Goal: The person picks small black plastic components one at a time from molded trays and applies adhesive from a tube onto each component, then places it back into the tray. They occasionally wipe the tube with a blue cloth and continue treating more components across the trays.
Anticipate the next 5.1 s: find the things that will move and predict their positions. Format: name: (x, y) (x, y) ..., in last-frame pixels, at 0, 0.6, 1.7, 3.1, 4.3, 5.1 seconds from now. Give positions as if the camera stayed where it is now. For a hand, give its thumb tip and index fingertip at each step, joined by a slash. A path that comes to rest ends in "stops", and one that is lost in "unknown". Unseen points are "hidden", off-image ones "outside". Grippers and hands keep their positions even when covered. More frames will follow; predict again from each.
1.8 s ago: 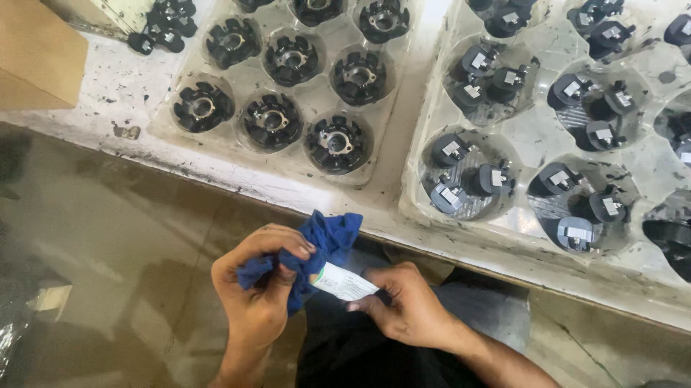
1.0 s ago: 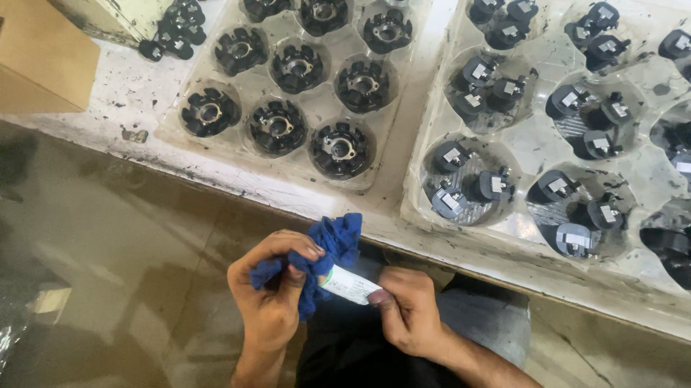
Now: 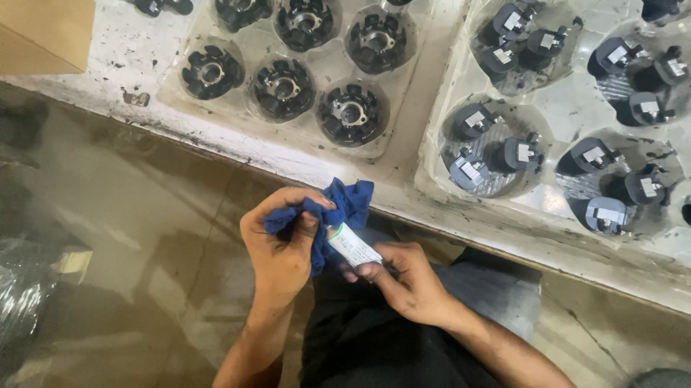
blue cloth: (329, 216) (332, 214) (322, 209) (340, 204) (352, 219) (354, 207)
blue and white adhesive tube: (352, 246) (361, 244) (349, 237) (370, 249) (372, 257) (371, 259)
left hand: (319, 204)/(323, 205) (325, 202)/(328, 201) (308, 182)/(317, 182) (344, 202)/(342, 207) (334, 199)/(346, 204) (340, 201)/(346, 208)
right hand: (367, 262)/(359, 273) (367, 270)/(361, 272) (387, 278)/(384, 280) (380, 282)/(368, 279) (398, 307)/(391, 303) (410, 291)/(420, 280)

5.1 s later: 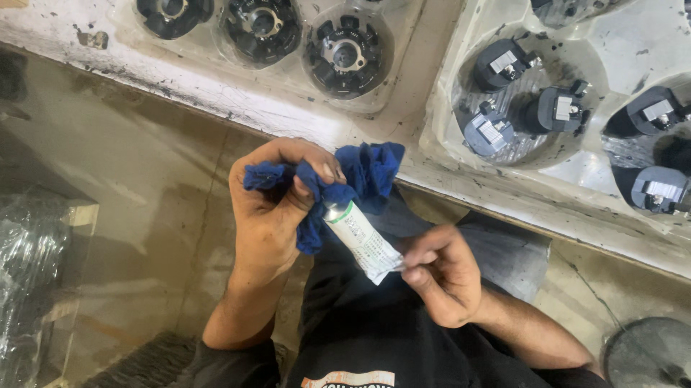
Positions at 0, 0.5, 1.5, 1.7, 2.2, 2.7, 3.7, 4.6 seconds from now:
blue cloth: (335, 185) (349, 191) (355, 206) (348, 209) (339, 207) (333, 203) (93, 95) (115, 6)
blue and white adhesive tube: (360, 239) (377, 242) (365, 264) (373, 273) (381, 252) (381, 237) (366, 190) outside
left hand: (314, 181)/(327, 184) (329, 186)/(342, 186) (337, 177)/(349, 182) (320, 198)/(333, 195) (328, 224)/(326, 216) (325, 207)/(319, 204) (12, 71)/outside outside
right hand: (405, 268)/(417, 258) (412, 267)/(434, 276) (374, 326)/(364, 306) (385, 314)/(394, 251) (403, 277)/(395, 230) (407, 241)/(416, 223) (394, 197)/(372, 177) outside

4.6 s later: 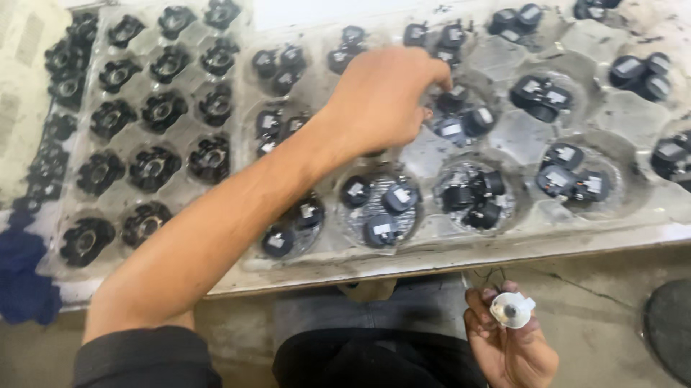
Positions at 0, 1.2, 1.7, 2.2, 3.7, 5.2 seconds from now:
blue and white adhesive tube: (512, 310) (479, 294) (466, 291) (469, 294) (482, 301) (630, 285)
small black plastic component: (451, 100) (364, 242) (353, 248) (359, 251) (362, 286) (448, 84)
left hand: (425, 118)/(443, 92) (370, 259)/(355, 219) (358, 263)/(343, 226) (361, 270)/(350, 227) (356, 309)/(361, 261) (439, 95)/(445, 69)
right hand: (536, 325)/(508, 291) (498, 316)/(520, 307) (485, 310)/(507, 297) (493, 317)/(511, 302) (503, 330)/(525, 300) (655, 320)/(653, 301)

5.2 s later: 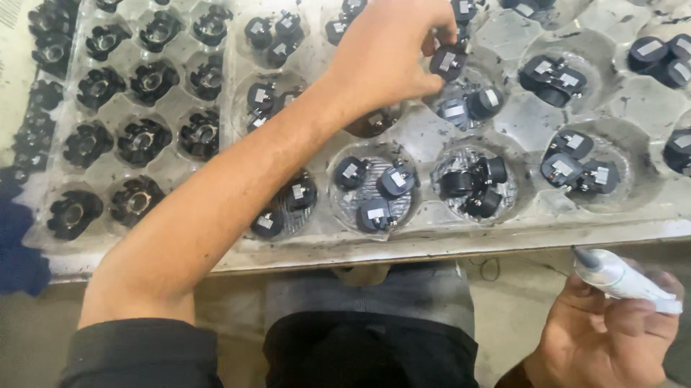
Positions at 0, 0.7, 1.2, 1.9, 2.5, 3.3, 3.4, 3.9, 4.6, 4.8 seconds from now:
blue and white adhesive tube: (621, 279) (612, 275) (567, 288) (487, 304) (471, 302) (476, 311) (488, 307) (474, 307) (467, 308) (582, 313)
small black plastic component: (453, 110) (403, 162) (343, 224) (336, 250) (339, 253) (333, 256) (340, 271) (346, 277) (341, 277) (360, 274)
left hand: (437, 74)/(445, 45) (468, 115)/(448, 84) (388, 234)/(367, 192) (351, 265)/(332, 219) (348, 274)/(337, 223) (349, 280)/(337, 225) (352, 295)/(341, 237) (337, 298)/(351, 251) (334, 299)/(353, 253) (369, 291)/(363, 235)
right hand: (642, 316)/(642, 296) (640, 303)/(636, 286) (587, 302)/(612, 304) (497, 297)/(553, 305) (509, 329)/(516, 325) (514, 327)/(522, 299) (521, 320)/(537, 297) (517, 336)/(525, 322) (494, 319)/(524, 319) (569, 324)/(590, 322)

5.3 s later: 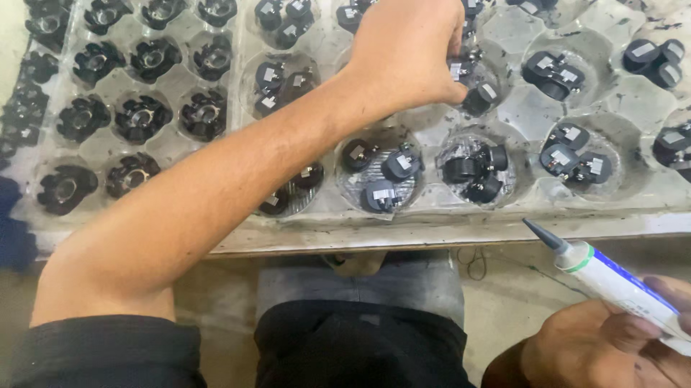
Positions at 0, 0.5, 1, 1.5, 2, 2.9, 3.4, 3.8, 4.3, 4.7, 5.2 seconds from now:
blue and white adhesive tube: (615, 286) (644, 298) (624, 274) (597, 246) (531, 268) (449, 283) (469, 298) (498, 304) (472, 296) (435, 284) (420, 278)
small black plastic component: (480, 98) (480, 98) (492, 100) (442, 159) (367, 247) (316, 245) (311, 244) (310, 244) (319, 244) (327, 259) (322, 254)
left hand: (456, 90)/(445, 53) (455, 112)/(422, 67) (476, 103)/(489, 76) (500, 91)/(530, 72) (383, 249)/(345, 215) (310, 260)/(289, 214) (308, 262)/(290, 214) (307, 262)/(288, 216) (318, 266)/(306, 221) (307, 276)/(316, 234) (298, 270)/(315, 233)
right hand: (641, 319)/(634, 299) (675, 327)/outside (654, 301)/(665, 291) (607, 273)/(612, 263) (531, 287)/(564, 296) (468, 269)/(484, 271) (488, 281)/(501, 280) (531, 293)/(524, 287) (508, 290)/(514, 274) (455, 298)/(470, 279) (437, 303)/(445, 299)

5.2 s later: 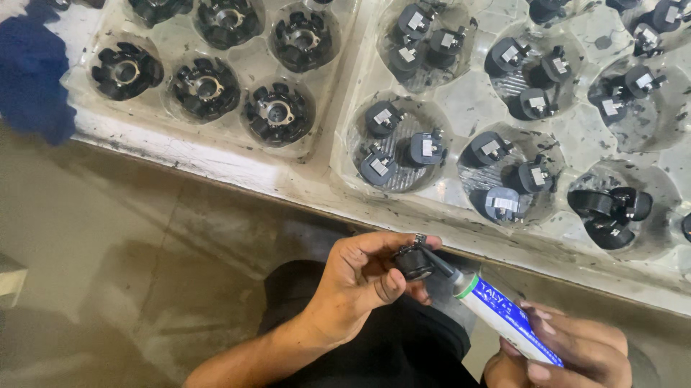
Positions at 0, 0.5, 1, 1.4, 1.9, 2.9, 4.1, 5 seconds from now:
blue and white adhesive tube: (502, 317) outside outside (627, 372) (628, 371) (548, 338) (507, 336) (550, 346)
small black plastic component: (413, 261) (541, 183) (643, 142) stops
small black plastic component: outside outside outside hidden hidden (500, 260) (483, 260) (488, 278)
left hand: (399, 278)/(417, 238) (523, 219)/(552, 164) (630, 145)/(655, 125) unknown
right hand: (514, 349)/(532, 353) (632, 387)/outside outside outside outside (566, 332)/(605, 346) (558, 352)/(557, 335) (552, 348)/(598, 353)

